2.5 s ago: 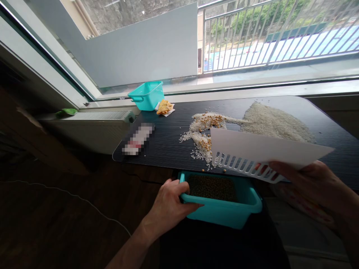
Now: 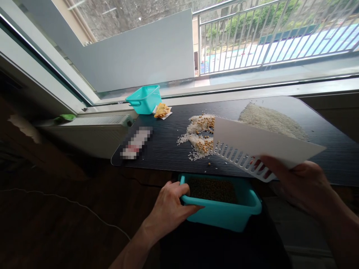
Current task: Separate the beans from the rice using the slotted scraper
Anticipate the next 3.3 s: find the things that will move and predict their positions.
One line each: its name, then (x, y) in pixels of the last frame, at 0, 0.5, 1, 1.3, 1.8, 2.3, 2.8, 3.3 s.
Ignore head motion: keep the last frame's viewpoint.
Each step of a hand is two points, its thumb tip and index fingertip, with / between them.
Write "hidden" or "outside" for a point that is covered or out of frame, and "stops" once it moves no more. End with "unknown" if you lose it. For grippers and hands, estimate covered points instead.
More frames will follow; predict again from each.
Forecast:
white slotted scraper: (260, 147) (249, 158) (277, 146) (262, 140) (242, 150) (253, 156) hidden hidden
right hand: (256, 157)/(258, 167) (244, 170)/(247, 176) (271, 158)/(272, 166) (262, 152)/(263, 160) (244, 161)/(244, 164) (252, 167)/(252, 168) unknown

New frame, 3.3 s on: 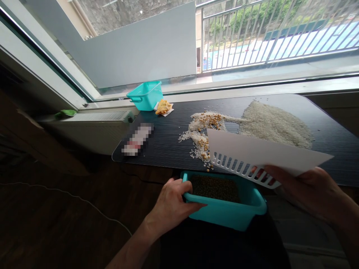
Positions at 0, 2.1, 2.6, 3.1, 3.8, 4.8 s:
white slotted scraper: hidden hidden (253, 152) (251, 154) (249, 156) (248, 158)

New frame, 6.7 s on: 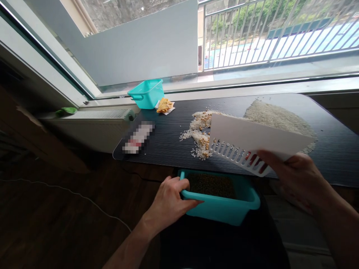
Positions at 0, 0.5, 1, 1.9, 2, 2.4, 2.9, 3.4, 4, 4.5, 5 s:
white slotted scraper: (255, 143) (256, 140) (250, 142) (247, 145) (246, 147) (239, 148) (230, 146) (243, 153) (230, 153) (258, 149) (285, 136)
small pile of mixed beans and rice: (202, 133) (202, 133) (202, 133) (201, 133) (200, 132) (202, 128) (204, 123) (205, 127) (206, 125) (205, 130) (205, 130)
right hand: (250, 151)/(252, 160) (251, 148)/(256, 159) (248, 150)/(248, 156) (249, 152)/(249, 158) (249, 154)/(250, 160) (248, 154)/(244, 160) (237, 151)/(236, 159) (252, 160)/(247, 166) (232, 164)/(228, 168) (254, 160)/(254, 171) (280, 148)/(278, 160)

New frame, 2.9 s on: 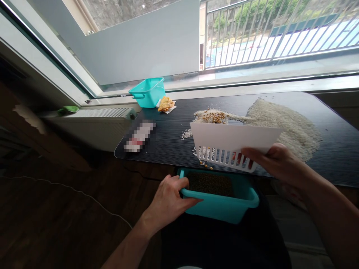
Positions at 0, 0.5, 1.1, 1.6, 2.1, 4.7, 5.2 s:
white slotted scraper: (232, 145) (246, 152) (232, 153) (261, 148) (288, 135) (258, 144) (256, 146)
small pile of mixed beans and rice: (206, 122) (206, 126) (208, 124) (207, 129) (207, 129) (204, 132) (203, 131)
right hand: (239, 151)/(238, 158) (255, 159)/(249, 165) (234, 163)/(230, 168) (256, 160)/(256, 170) (284, 148)/(281, 159) (256, 151)/(267, 160) unknown

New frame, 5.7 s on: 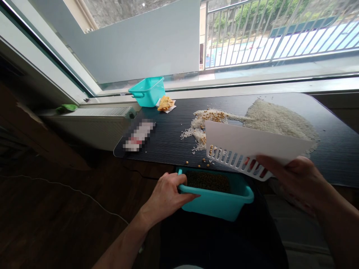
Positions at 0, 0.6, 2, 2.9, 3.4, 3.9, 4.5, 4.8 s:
white slotted scraper: (252, 148) (238, 152) (254, 142) (250, 149) (247, 152) (247, 152) (195, 157) (224, 153)
teal plastic tub with beans: (215, 194) (214, 193) (223, 198) (222, 197) (218, 196) (215, 194) (185, 185) (204, 188)
left hand: (192, 193)/(178, 193) (191, 194)/(177, 193) (199, 196)/(186, 194) (197, 196)/(183, 195) (195, 194)/(181, 193) (192, 193)/(178, 192) (168, 188)/(154, 190) (183, 189)/(169, 191)
right hand: (249, 157)/(250, 164) (244, 162)/(237, 162) (252, 149)/(254, 155) unknown

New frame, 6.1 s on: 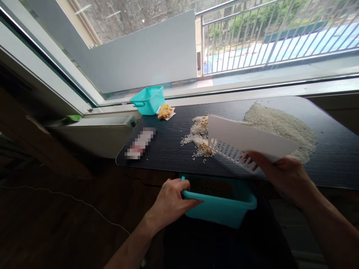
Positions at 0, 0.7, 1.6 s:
right hand: (245, 152)/(248, 161) (248, 156)/(253, 166) (250, 155)/(255, 160)

